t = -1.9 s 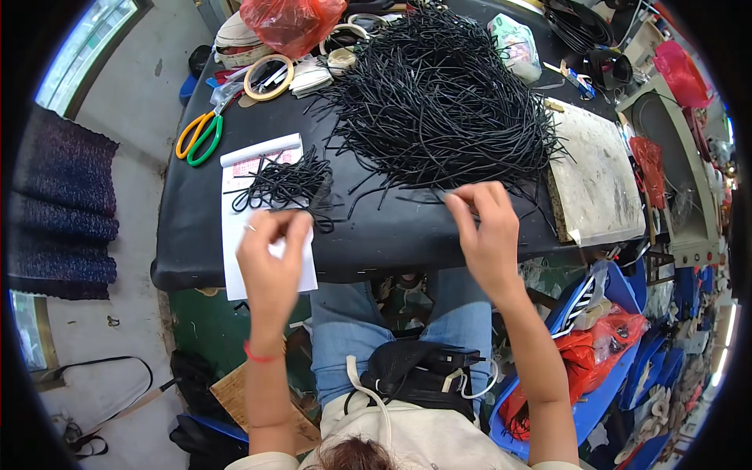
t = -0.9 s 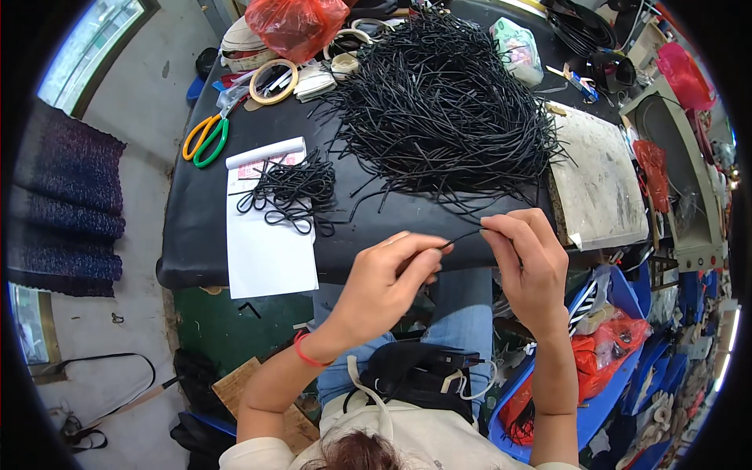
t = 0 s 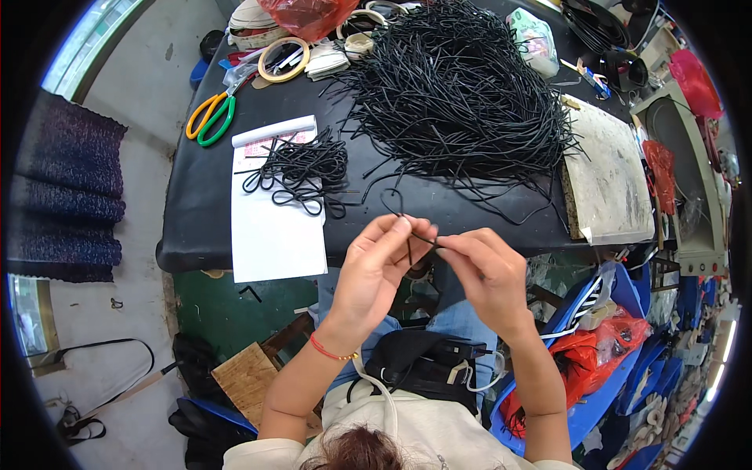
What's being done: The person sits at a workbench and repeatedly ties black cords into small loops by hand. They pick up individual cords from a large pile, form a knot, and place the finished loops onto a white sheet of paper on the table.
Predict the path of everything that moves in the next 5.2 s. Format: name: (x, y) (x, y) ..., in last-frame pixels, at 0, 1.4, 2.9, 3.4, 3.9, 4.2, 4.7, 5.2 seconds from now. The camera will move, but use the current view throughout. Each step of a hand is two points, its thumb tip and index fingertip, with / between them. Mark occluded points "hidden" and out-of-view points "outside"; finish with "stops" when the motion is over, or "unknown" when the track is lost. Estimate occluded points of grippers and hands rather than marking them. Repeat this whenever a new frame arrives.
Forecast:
black cord: (407, 228) (435, 254) (440, 273) (443, 247) (441, 247) (448, 257) (434, 235) (434, 239)
left hand: (401, 221)/(416, 220) (422, 259)/(431, 241) (441, 288)/(441, 282) (434, 258)/(430, 238) (444, 252)/(456, 249) (449, 268)/(458, 268) (423, 240)/(431, 231) (426, 239)/(426, 246)
right hand: (450, 252)/(450, 239) (442, 276)/(440, 268) (445, 253)/(456, 275) (467, 207)/(470, 239) (454, 229)/(439, 235) (458, 224)/(448, 248) (467, 238)/(442, 238) (447, 253)/(437, 246)

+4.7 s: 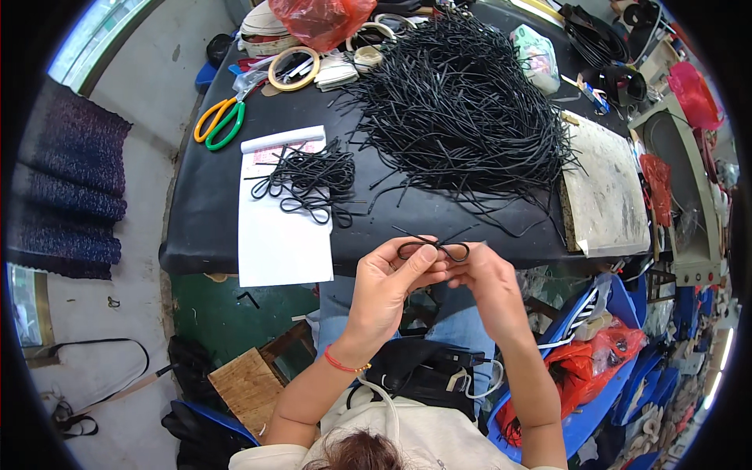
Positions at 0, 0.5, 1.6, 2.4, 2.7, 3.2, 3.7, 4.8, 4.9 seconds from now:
black cord: (437, 246) (438, 249) (292, 196) hidden hidden hidden hidden hidden hidden
black cord: hidden hidden hidden hidden (440, 208) (416, 214) (423, 232) (430, 240) (429, 242)
left hand: (427, 249)/(435, 241) (430, 249)/(430, 256) (297, 193)/(279, 181) (448, 217)/(456, 190) (415, 222)/(422, 209) (411, 224)/(427, 220) (413, 236)/(425, 234) (417, 254)/(427, 239) (416, 253)/(425, 238)
right hand: (469, 248)/(445, 248) (449, 263)/(440, 255) (476, 201)/(479, 198) (498, 172)/(496, 169) (481, 215)/(473, 196) (438, 237)/(435, 222) (448, 246)/(444, 231) (442, 262)/(438, 251) (442, 265)/(437, 254)

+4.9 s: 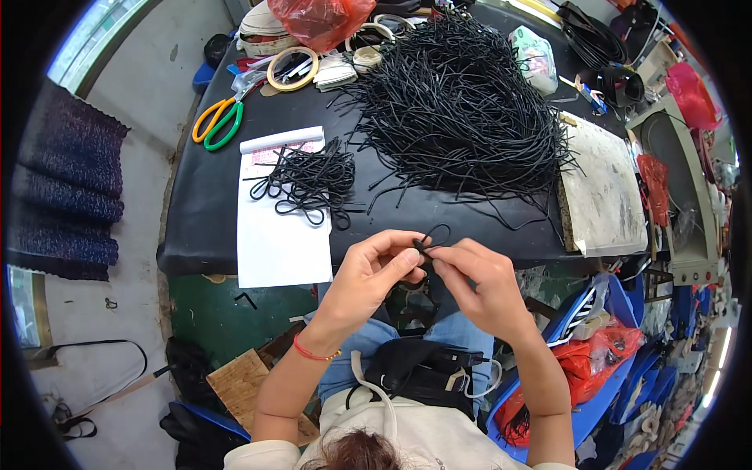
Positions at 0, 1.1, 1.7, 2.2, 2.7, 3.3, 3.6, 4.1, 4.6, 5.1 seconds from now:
black cord: (428, 243) (432, 274) (434, 276) (441, 275) (433, 255) (428, 257) (426, 242) (439, 262) stops
left hand: (415, 255)/(424, 240) (431, 286)/(426, 263) (428, 284)/(425, 272) (441, 289)/(437, 287) (428, 267)/(428, 259) (425, 261)/(426, 265) (417, 247)/(426, 239) (436, 265)/(446, 266) (432, 268)/(442, 265) (440, 271)/(441, 271)
right hand: (441, 266)/(436, 255) (433, 248)/(436, 253) (444, 248)/(443, 267) (448, 244)/(461, 273) (447, 254)/(442, 259) (439, 269)/(434, 264) (435, 257)/(429, 253) (451, 246)/(437, 246) (468, 226)/(444, 236) (450, 250)/(449, 260)

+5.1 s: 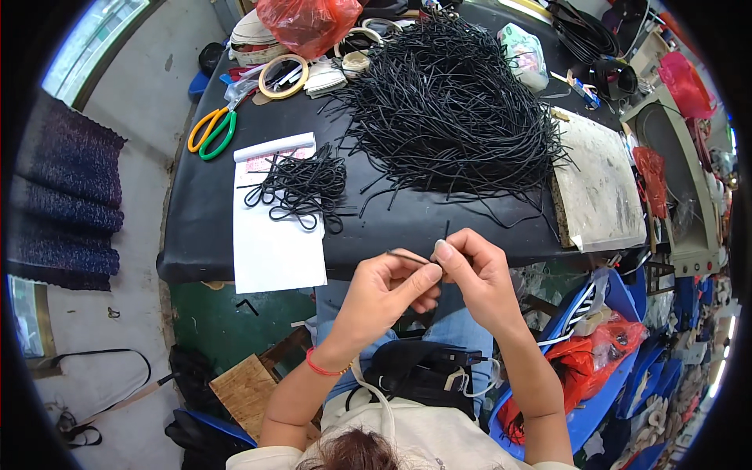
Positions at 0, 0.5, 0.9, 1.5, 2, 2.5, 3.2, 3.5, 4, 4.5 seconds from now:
black cord: (431, 260) (425, 257) (425, 262) (419, 251) (418, 255) (410, 244) (280, 196) hidden hidden hidden
black cord: hidden hidden hidden hidden hidden hidden hidden (419, 202) (425, 229) (396, 235)
left hand: (431, 271)/(433, 272) (421, 267)/(424, 263) (415, 268)/(422, 259) (416, 259)/(413, 255) (387, 245)/(411, 251) (382, 240)/(402, 241) (287, 195)/(273, 185) (385, 225)/(385, 193) (398, 260)/(404, 252) (397, 244)/(407, 239)
right hand: (440, 250)/(440, 260) (444, 249)/(441, 254) (442, 259)/(436, 261) (422, 246)/(433, 256) (465, 220)/(421, 248) (432, 234)/(421, 249) (456, 190)/(458, 179) (453, 215)/(448, 204) (469, 215)/(464, 200) (418, 252)/(412, 231)

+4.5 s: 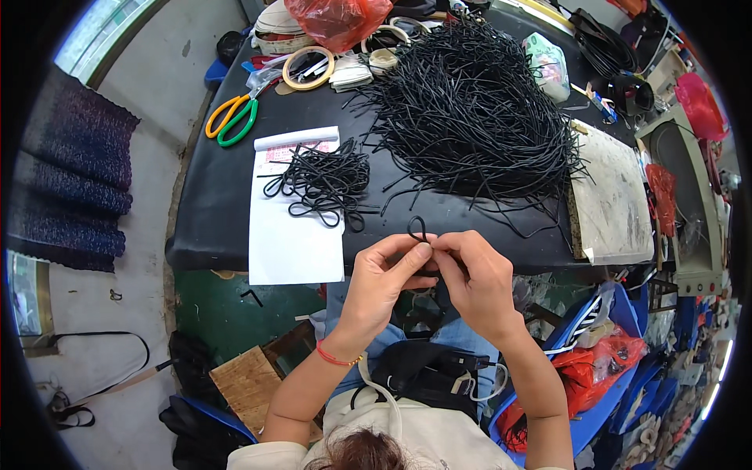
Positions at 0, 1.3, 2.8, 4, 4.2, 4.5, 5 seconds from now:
black cord: (421, 235) (435, 252) (433, 278) (436, 261) (434, 254) (420, 246) (444, 269)
left hand: (420, 244)/(430, 240) (427, 262)/(432, 246) (438, 281)/(434, 271) (430, 268)/(433, 267) (427, 257)/(433, 249) (426, 254)/(440, 253) (438, 273)/(451, 290)
right hand: (441, 253)/(438, 232) (454, 281)/(442, 268) (445, 250)/(448, 272) (444, 267)/(439, 264) (445, 264)/(436, 261) (474, 251)/(468, 241) (459, 240)/(445, 259)

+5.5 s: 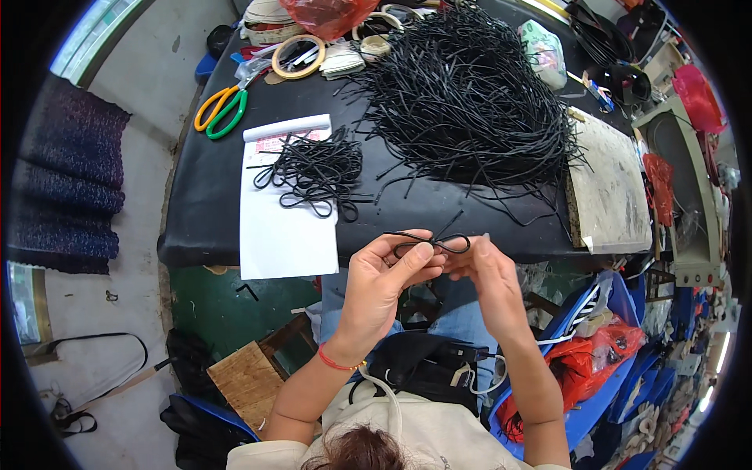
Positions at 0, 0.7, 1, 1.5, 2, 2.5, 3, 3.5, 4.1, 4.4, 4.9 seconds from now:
black cord: (434, 243) (447, 256) (434, 252) (434, 245) (321, 198) hidden hidden hidden hidden hidden hidden
black cord: hidden hidden hidden hidden hidden (458, 227) (432, 219) (417, 229) (444, 265) (436, 238) (440, 243)
left hand: (424, 248)/(431, 235) (437, 264)/(442, 251) (434, 256)/(434, 255) (401, 232)/(425, 237) (331, 197)/(315, 181) (447, 239)/(451, 215) (434, 234)/(443, 231) (413, 229)/(426, 229) (433, 274)/(437, 269) (426, 251)/(434, 236) (429, 253)/(430, 237)
right hand: (477, 238)/(449, 247) (470, 234)/(461, 241) (447, 244)/(452, 256) (479, 220)/(444, 240) (493, 196)/(497, 192) (477, 234)/(474, 222) (458, 241)/(456, 224) (461, 249)/(460, 233) (464, 252)/(462, 239) (447, 258)/(442, 248) (442, 265)/(441, 263)

